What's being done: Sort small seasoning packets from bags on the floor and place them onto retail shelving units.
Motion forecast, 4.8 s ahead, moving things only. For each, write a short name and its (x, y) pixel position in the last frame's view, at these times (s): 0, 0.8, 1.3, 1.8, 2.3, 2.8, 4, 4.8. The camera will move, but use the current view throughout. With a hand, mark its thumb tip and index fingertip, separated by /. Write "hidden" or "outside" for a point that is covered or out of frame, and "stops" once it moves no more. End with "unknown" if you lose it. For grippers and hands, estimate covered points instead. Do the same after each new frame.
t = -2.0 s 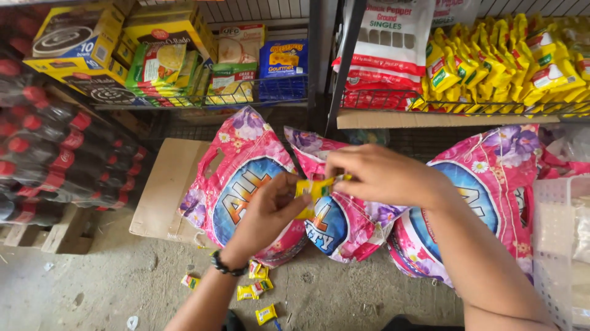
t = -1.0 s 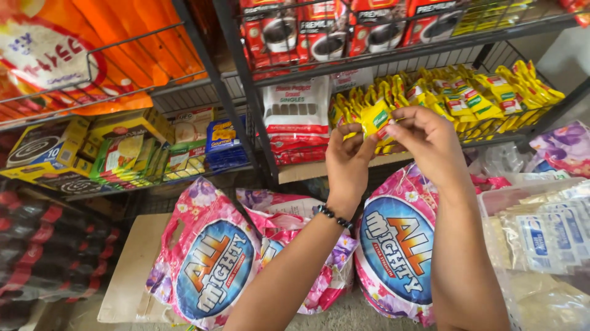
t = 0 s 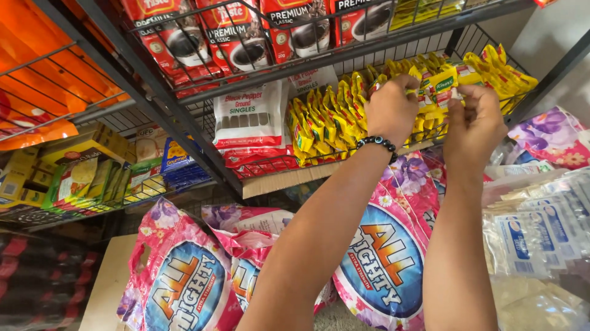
yellow seasoning packet: (444, 86) (434, 91) (404, 94) hidden hidden hidden hidden hidden
pair of yellow seasoning packets: outside outside outside outside outside outside outside (156, 274)
left hand: (413, 95)/(416, 85) (410, 105)/(410, 97) (370, 156)/(368, 123) outside/(154, 321) outside outside outside (183, 272)/(189, 268)
right hand: (455, 102)/(463, 91) (446, 109)/(444, 94) (407, 117)/(411, 110) (191, 308)/(177, 307) outside outside outside (192, 265)/(193, 258)

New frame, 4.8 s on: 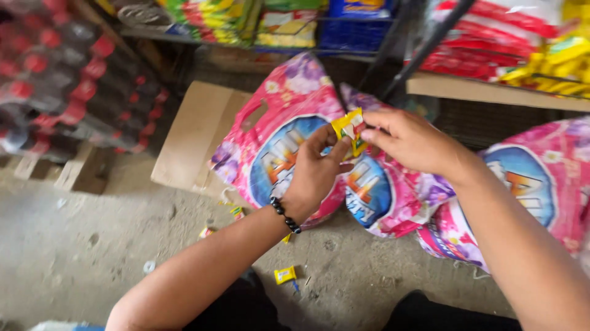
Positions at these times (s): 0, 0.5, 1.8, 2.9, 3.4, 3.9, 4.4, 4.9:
pair of yellow seasoning packets: (349, 130) (566, 55) outside outside hidden hidden hidden hidden
pair of yellow seasoning packets: (246, 238) (246, 238) (246, 238) (246, 238) (246, 238) (246, 238) (246, 238) (259, 240)
left hand: (348, 140)/(347, 138) (565, 70)/(547, 65) outside outside (501, 139)/(541, 134) (224, 221)/(221, 215) (265, 261)/(263, 252) (257, 248)/(255, 234)
right hand: (362, 137)/(356, 130) outside/(586, 49) outside outside outside (322, 245)/(299, 243) (305, 264)/(299, 261) (296, 271)/(289, 267)

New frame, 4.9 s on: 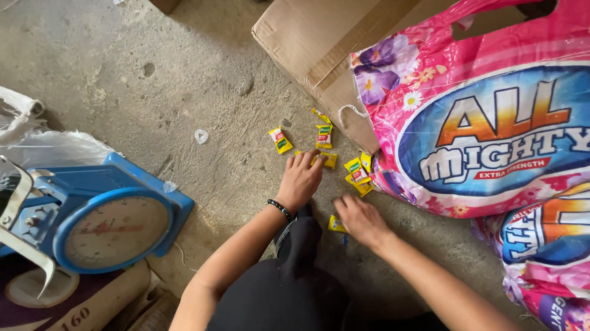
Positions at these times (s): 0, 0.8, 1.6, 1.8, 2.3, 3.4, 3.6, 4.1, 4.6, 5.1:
pair of yellow seasoning packets: (320, 159) (317, 161) (402, 203) (566, 253) hidden hidden hidden hidden hidden hidden
yellow seasoning packet: (336, 224) (336, 224) (336, 224) (336, 224) (336, 224) (336, 224) (336, 224) (336, 224) (336, 224) (337, 237)
left hand: (320, 172)/(326, 157) (310, 170)/(307, 154) (404, 223)/(405, 193) (585, 278)/(567, 236) unknown
right hand: (345, 216)/(339, 207) (325, 173)/(325, 151) (438, 232)/(433, 199) outside unknown

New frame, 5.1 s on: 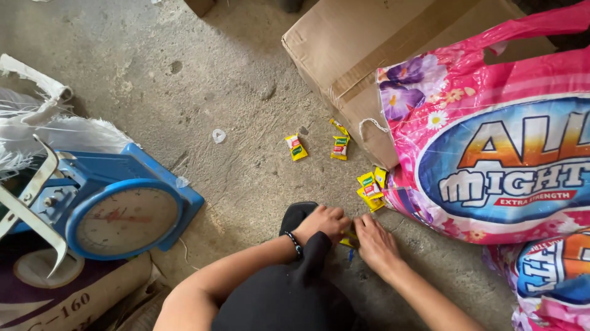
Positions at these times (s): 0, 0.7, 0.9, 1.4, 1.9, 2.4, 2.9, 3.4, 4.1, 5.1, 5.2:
yellow seasoning packet: (348, 240) (346, 226) (345, 212) (355, 204) outside outside hidden hidden hidden hidden hidden
yellow seasoning packet: (296, 147) (302, 149) (300, 150) (359, 187) (541, 219) outside hidden hidden hidden hidden hidden
left hand: (340, 230)/(342, 220) (293, 142)/(300, 136) (297, 155)/(298, 147) (348, 207)/(363, 184) (545, 281)/(589, 227) unknown
right hand: (364, 238)/(357, 224) (350, 233)/(355, 222) (349, 219)/(352, 210) (376, 216)/(374, 199) outside unknown

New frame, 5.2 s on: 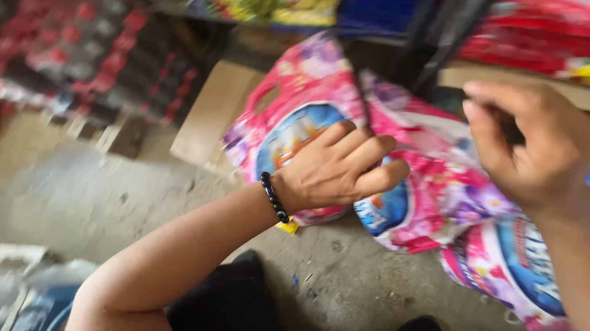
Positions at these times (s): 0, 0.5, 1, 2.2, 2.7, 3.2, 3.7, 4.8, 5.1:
pair of yellow seasoning packets: (289, 219) (289, 219) (299, 219) (295, 228) (311, 266) (377, 225) (426, 182) (430, 159) (429, 167)
left hand: (380, 172)/(400, 162) (239, 207)/(239, 198) (263, 219)/(262, 210) (263, 229)/(267, 221) (263, 256)/(271, 251) (334, 263)/(344, 258) (406, 240)/(430, 226) (402, 205)/(431, 186) (414, 199)/(425, 188)
right hand: (480, 111)/(481, 96) (282, 246)/(280, 238) (278, 238)/(273, 215) (273, 228)/(271, 211) (290, 253)/(282, 241) (361, 242)/(346, 224) (444, 207)/(438, 189) (449, 176)/(448, 161) (459, 172)/(460, 146)

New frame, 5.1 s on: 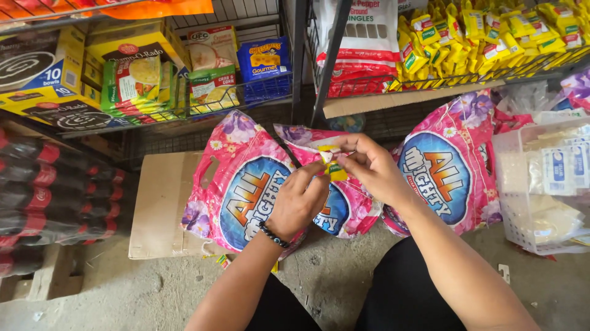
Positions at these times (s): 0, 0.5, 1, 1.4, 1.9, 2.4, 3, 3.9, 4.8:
pair of yellow seasoning packets: (333, 162) (337, 159) (327, 160) (324, 157) (351, 123) (447, 58) (449, 22) hidden hidden
yellow seasoning packet: (255, 266) (255, 266) (255, 266) (255, 266) (255, 266) (255, 266) (255, 266) (255, 266) (267, 268)
left hand: (326, 186)/(327, 177) (319, 173)/(320, 158) (325, 170)/(313, 150) (320, 166)/(314, 160) (357, 156)/(352, 128) (459, 103)/(452, 66) (461, 63)/(461, 27) (175, 282)/(176, 267) (266, 289)/(269, 284)
right hand: (340, 160)/(334, 146) (350, 155)/(345, 147) (342, 156)/(342, 153) (338, 163)/(331, 150) (364, 135)/(360, 124) (454, 79)/(457, 67) (466, 30)/(468, 17) (295, 255)/(296, 252) (266, 272)/(261, 260)

